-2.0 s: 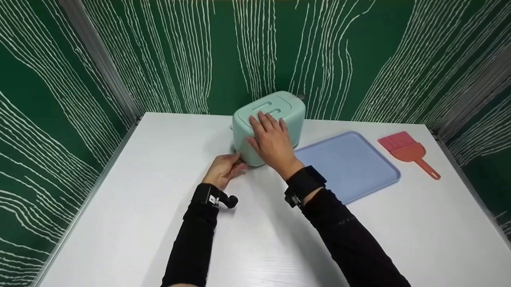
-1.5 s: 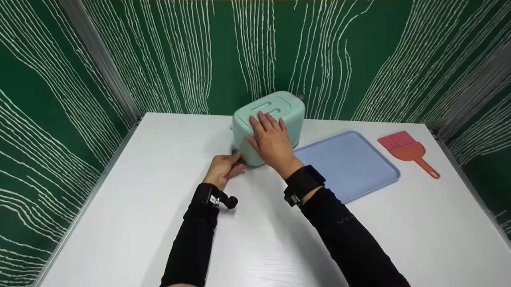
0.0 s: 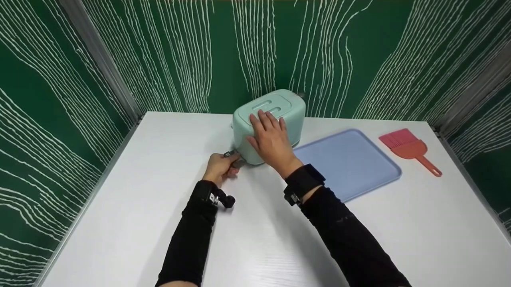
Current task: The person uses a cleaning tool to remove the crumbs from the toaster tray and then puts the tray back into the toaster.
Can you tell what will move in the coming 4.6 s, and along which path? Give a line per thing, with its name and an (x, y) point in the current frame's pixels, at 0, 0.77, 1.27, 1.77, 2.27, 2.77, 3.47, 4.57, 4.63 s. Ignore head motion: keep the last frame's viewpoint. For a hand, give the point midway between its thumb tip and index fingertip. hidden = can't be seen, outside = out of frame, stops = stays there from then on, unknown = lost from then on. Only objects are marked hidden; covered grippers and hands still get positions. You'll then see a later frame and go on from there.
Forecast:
metal crumb tray: (235, 157) (235, 159) (235, 158) (234, 160) (233, 160) (232, 161) (228, 162) (223, 165) (223, 166)
left hand: (249, 156) (247, 158) (245, 159) (244, 161) (242, 162) (238, 163) (231, 166) (220, 172) (220, 173)

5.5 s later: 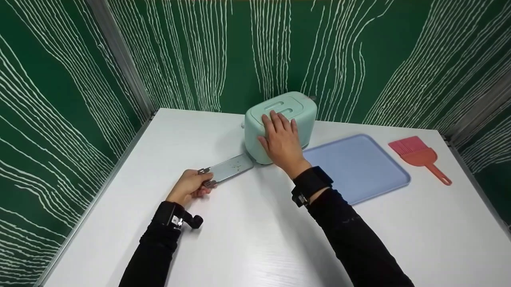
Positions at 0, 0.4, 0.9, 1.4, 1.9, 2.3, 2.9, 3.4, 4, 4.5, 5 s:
metal crumb tray: (228, 169) (234, 176) (248, 177) (266, 174) (285, 169) (296, 163) (308, 161) stops
pink and orange hand brush: (419, 155) (419, 155) (419, 155) (419, 155) (419, 155) (419, 155) (419, 155) (422, 154) (427, 163) (449, 166) (445, 167)
left hand: (223, 177) (228, 183) (241, 183) (259, 178) (277, 172) (286, 167) (299, 165) stops
right hand: (272, 124) (272, 124) (272, 125) (278, 122) (330, 120) (377, 129) (439, 159) (440, 174) (443, 180) (447, 176) (446, 181)

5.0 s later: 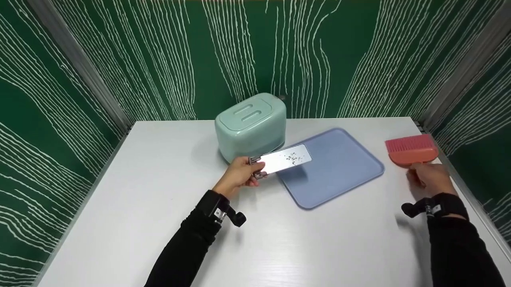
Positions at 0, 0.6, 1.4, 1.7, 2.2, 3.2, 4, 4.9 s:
metal crumb tray: (282, 159) (282, 156) (289, 150) (286, 150) (281, 152) (278, 152) (283, 146) (291, 148)
pink and orange hand brush: (413, 153) (400, 146) (345, 139) (326, 144) (317, 142) (310, 144) (312, 148) (323, 150)
left hand: (274, 165) (275, 161) (282, 152) (284, 151) (284, 149) (288, 147) (289, 144) (294, 144)
right hand: (419, 167) (408, 160) (366, 158) (348, 161) (340, 160) (332, 161) (335, 164) (344, 166)

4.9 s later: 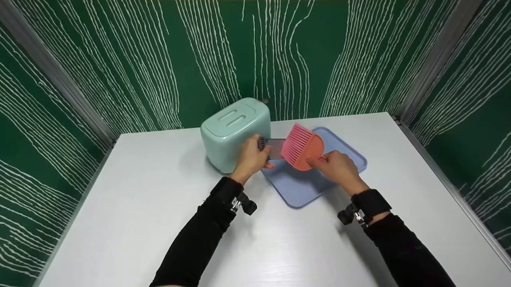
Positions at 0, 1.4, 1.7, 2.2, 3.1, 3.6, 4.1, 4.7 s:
pink and orange hand brush: (306, 149) (316, 151) (318, 152) (325, 148) (303, 153) (310, 153) (318, 154) (325, 151)
right hand: (327, 163) (338, 166) (341, 166) (347, 163) (330, 168) (335, 168) (342, 169) (348, 167)

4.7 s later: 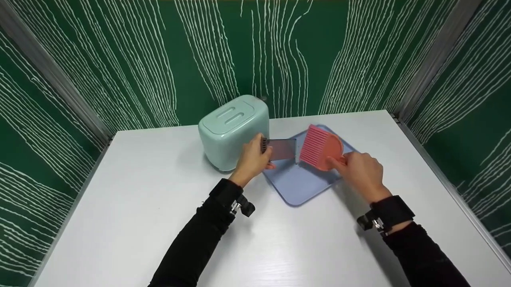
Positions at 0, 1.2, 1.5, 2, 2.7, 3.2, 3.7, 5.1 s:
metal crumb tray: (280, 149) (283, 149) (282, 148) (283, 145) (287, 143) stops
pink and orange hand brush: (324, 149) (319, 151) (320, 151) (321, 159) (302, 174) (304, 171) (309, 168) (307, 172)
right hand: (347, 164) (343, 166) (346, 166) (349, 171) (331, 184) (332, 181) stops

